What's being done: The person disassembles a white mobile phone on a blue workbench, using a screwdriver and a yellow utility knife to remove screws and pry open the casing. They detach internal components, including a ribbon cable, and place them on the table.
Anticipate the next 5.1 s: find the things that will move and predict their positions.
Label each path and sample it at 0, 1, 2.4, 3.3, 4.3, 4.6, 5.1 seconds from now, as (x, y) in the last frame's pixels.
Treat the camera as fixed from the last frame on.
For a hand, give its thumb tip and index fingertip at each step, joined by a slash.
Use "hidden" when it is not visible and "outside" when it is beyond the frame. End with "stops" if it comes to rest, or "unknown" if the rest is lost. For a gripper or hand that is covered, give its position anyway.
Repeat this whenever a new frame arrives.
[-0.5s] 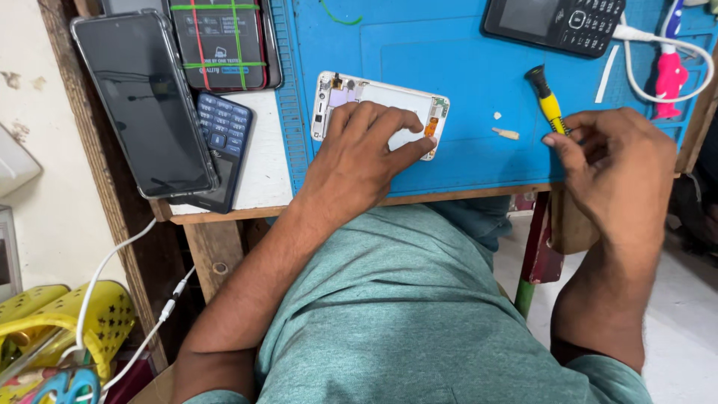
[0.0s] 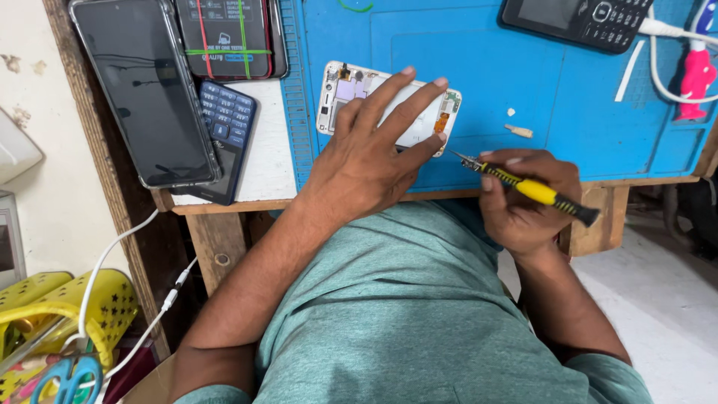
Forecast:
yellow and black screwdriver: (533, 190) (510, 195) (505, 195) (506, 195) (505, 193) (502, 195) (517, 190)
left hand: (412, 170)/(434, 149) (423, 167)/(436, 147) (423, 170)/(435, 150) (424, 170)/(435, 149) (427, 166)/(442, 129) stops
right hand: (490, 169)/(512, 156) (469, 175)/(491, 173) (465, 174)/(490, 172) (464, 173)/(490, 172) (460, 174)/(488, 170) (459, 174)/(488, 171) (473, 170)/(497, 166)

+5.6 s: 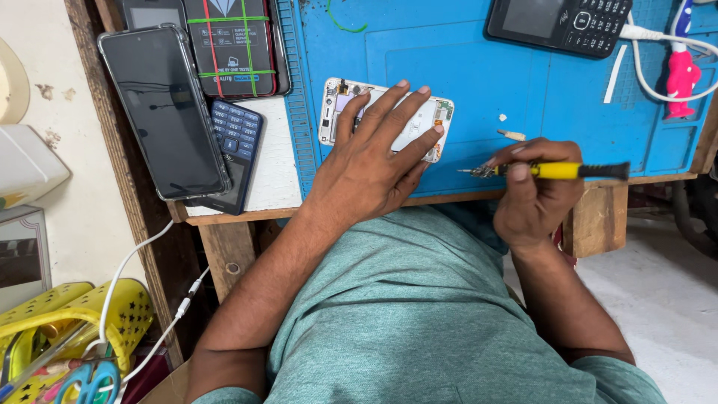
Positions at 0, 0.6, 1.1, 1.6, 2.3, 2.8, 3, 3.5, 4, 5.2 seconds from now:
yellow and black screwdriver: (554, 171) (572, 104) (593, 91) stops
tiny white piece: (503, 117) (503, 117) hidden hidden (481, 154) (477, 151) (477, 152) (464, 149) hidden hidden
left hand: (426, 167)/(439, 132) (407, 171)/(424, 136) (413, 151)/(432, 113) (428, 153)/(447, 115) (450, 160)/(466, 128) (449, 162)/(465, 127) (449, 161)/(466, 127) (451, 158)/(465, 123) (449, 160)/(461, 125) (447, 162)/(462, 129)
right hand: (518, 161)/(524, 153) (557, 124)/(585, 111) (526, 124)/(538, 107) (535, 121)/(539, 116) (483, 159)/(483, 143) (484, 152)/(480, 143) (484, 148)/(480, 141) (470, 151)/(472, 143) (465, 151)/(466, 145) (477, 168)/(472, 150)

